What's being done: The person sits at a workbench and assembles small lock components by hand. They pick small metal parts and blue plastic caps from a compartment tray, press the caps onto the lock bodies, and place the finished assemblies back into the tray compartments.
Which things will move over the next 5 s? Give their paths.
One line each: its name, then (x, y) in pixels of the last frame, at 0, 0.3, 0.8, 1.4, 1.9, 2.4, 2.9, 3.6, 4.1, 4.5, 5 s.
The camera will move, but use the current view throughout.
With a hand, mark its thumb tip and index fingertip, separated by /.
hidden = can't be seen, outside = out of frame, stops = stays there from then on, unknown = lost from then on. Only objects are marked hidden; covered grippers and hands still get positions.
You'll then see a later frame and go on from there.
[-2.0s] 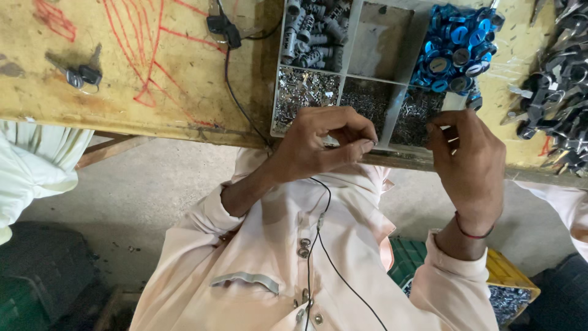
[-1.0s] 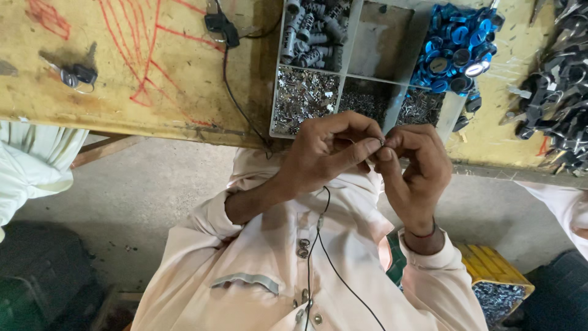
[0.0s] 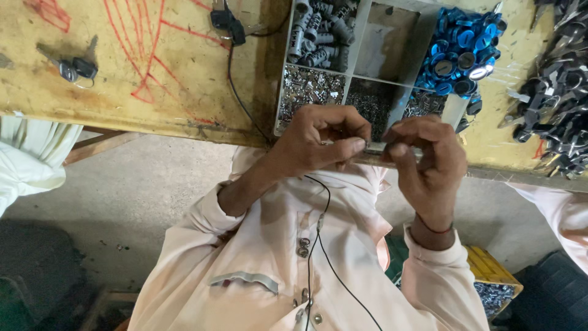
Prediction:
grey lock cylinder: hidden hidden (373, 69) (374, 140) (368, 146) (377, 147) (372, 137) (372, 139) (375, 148) (372, 140) (367, 130)
blue lock cap: hidden hidden hidden hidden hidden hidden hidden (383, 139) (381, 151) (379, 142) (376, 130)
left hand: (360, 145)/(362, 144) (355, 156)/(359, 152) (355, 137)/(361, 137) (361, 142)/(353, 139) (362, 146)/(351, 142) (369, 155)/(372, 137) (365, 147)/(369, 134) (359, 156)/(368, 144) (360, 163)/(364, 157) (367, 170)/(391, 157) (371, 137)/(380, 117)
right hand: (396, 138)/(403, 128) (391, 70)/(392, 64) (378, 86)/(384, 57) (389, 136)/(378, 120) (380, 147)/(372, 133) (374, 161)/(385, 130) (430, 87)/(442, 89) (390, 152)/(388, 131) (391, 152)/(386, 144) (383, 160)/(394, 128) (476, 122)/(494, 108)

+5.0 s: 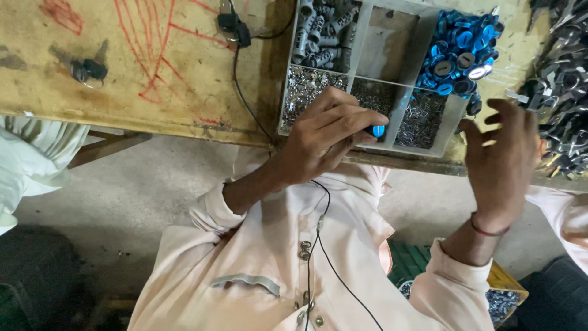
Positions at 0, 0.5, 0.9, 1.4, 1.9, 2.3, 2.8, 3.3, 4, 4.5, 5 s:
grey lock cylinder: (369, 131) (366, 131) (379, 153) (396, 182) (411, 209) hidden hidden hidden hidden hidden hidden
blue lock cap: (378, 131) (375, 131) (392, 152) (386, 155) (409, 196) hidden hidden hidden hidden hidden hidden
black-headed keys on a ring: (471, 110) (470, 135) (483, 147) (429, 151) (397, 182) hidden hidden hidden hidden hidden hidden
left hand: (373, 138)/(381, 118) (368, 138)/(379, 117) (378, 156)/(396, 136) (379, 164)/(390, 141) (369, 169)/(371, 160) (316, 115)/(317, 111) (319, 121)/(320, 106) (339, 130)/(338, 114) (362, 143)/(365, 113) (366, 160)/(369, 159) (366, 139)/(364, 132)
right hand: (476, 123)/(493, 110) (454, 137)/(474, 134) (467, 153)/(493, 149) (411, 156)/(449, 155) (399, 230)/(395, 174) (366, 130)/(371, 122) (370, 123)/(376, 115) (387, 124)/(390, 124) (383, 135)/(390, 134) (376, 154)/(381, 134) (414, 136)/(425, 133)

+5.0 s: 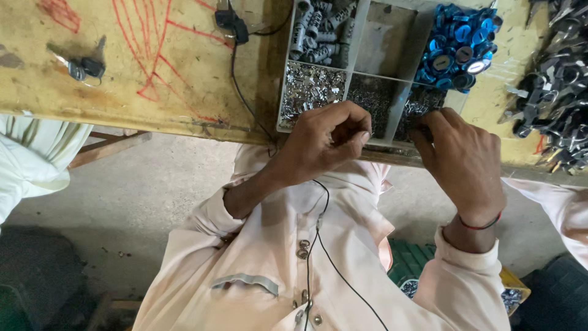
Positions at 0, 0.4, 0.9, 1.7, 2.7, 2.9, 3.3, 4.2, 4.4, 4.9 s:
left hand: (365, 136)/(364, 129) (362, 142)/(360, 133) (368, 153)/(365, 142) (369, 145)/(370, 141) (360, 159)/(362, 147) (358, 151)/(364, 147) (351, 142)/(357, 139) (362, 143)/(353, 141) stops
right hand: (413, 133)/(425, 130) (423, 122)/(427, 125) (431, 122)/(434, 119) (378, 151)/(386, 144) (371, 157)/(379, 152) (382, 150)/(393, 134) (354, 26)/(349, 12) (380, 133)/(381, 122) (379, 133)/(378, 127) (380, 138)/(381, 131)

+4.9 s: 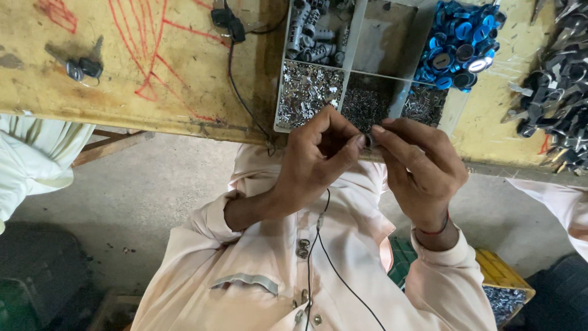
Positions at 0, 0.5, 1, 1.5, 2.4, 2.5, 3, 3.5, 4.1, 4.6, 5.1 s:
grey lock cylinder: (367, 141) (369, 143) (372, 123) (375, 125) (380, 128) (377, 131) (376, 135) hidden hidden hidden hidden
blue lock cap: hidden hidden hidden (439, 65) (403, 127) (394, 129) (403, 132) (380, 142) (377, 125) (376, 122) (380, 133)
black-headed keys on a ring: hidden hidden hidden hidden hidden hidden hidden hidden (539, 90) (524, 105) (495, 129)
left hand: (359, 143)/(351, 140) (363, 154)/(365, 131) (364, 135)/(371, 116) (360, 133)/(372, 123) (360, 139)/(379, 130) (362, 146)/(374, 135) (362, 154)/(367, 144) (368, 165)/(379, 145) (367, 130)/(378, 109) (367, 129)/(379, 109) (369, 141)/(384, 121)
right hand: (380, 137)/(380, 130) (363, 153)/(380, 134) (447, 123)/(456, 118) (456, 85)/(456, 68) (410, 133)/(411, 114) (395, 143)/(398, 117) (408, 144)/(406, 126) (386, 148)/(396, 136) (511, 107)/(525, 90) (524, 124)/(523, 114) (583, 116)/(573, 111)

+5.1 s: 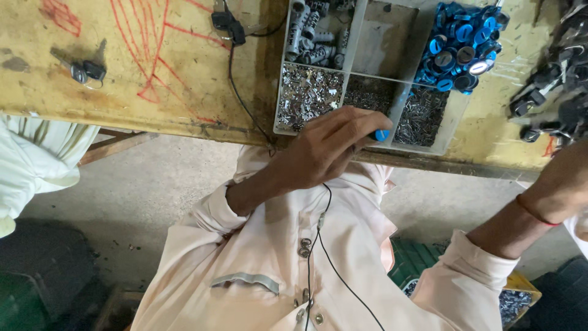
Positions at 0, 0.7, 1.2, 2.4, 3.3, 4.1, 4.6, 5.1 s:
grey lock cylinder: hidden hidden hidden hidden (386, 160) (366, 148) (361, 137) (369, 133)
blue lock cap: (381, 134) (394, 166) hidden (397, 171) (402, 159) (405, 145) (420, 135) (431, 148)
black-headed keys on a ring: (499, 130) (447, 173) hidden (410, 171) (412, 158) (432, 136) (418, 151) (415, 153)
left hand: (369, 143)/(385, 123) (383, 167)/(401, 149) (376, 174)/(393, 157) (384, 182)/(393, 162) (381, 172)/(395, 149) (363, 159)/(376, 135) (354, 142)/(370, 126) (363, 144)/(372, 114)
right hand: outside/(581, 112) (425, 163)/(432, 154) (411, 170)/(405, 144) (419, 175)/(408, 144) (411, 162)/(413, 131) (431, 133)/(421, 105) (443, 121)/(406, 123) (449, 129)/(423, 148)

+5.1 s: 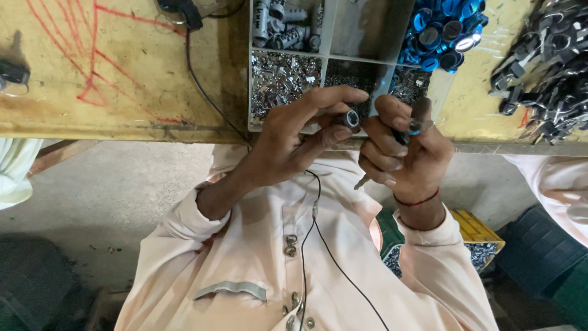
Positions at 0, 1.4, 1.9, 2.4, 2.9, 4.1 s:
grey lock cylinder: (351, 119) (300, 109) (330, 150) (307, 125) (280, 93) (280, 93)
blue lock cap: (414, 129) (316, 109) (383, 145) hidden hidden (456, 104)
black-headed keys on a ring: (400, 137) (475, 72) (485, 71) stops
left hand: (346, 130)/(353, 98) (317, 123)/(309, 95) (336, 164)/(338, 128) (287, 100)/(292, 88) (335, 149)/(340, 133) (414, 128)/(414, 118)
right hand: (433, 108)/(406, 129) (488, 90)/(507, 65) (385, 143)/(395, 131) (423, 97)/(431, 92) (414, 103)/(419, 98) (433, 122)/(437, 122)

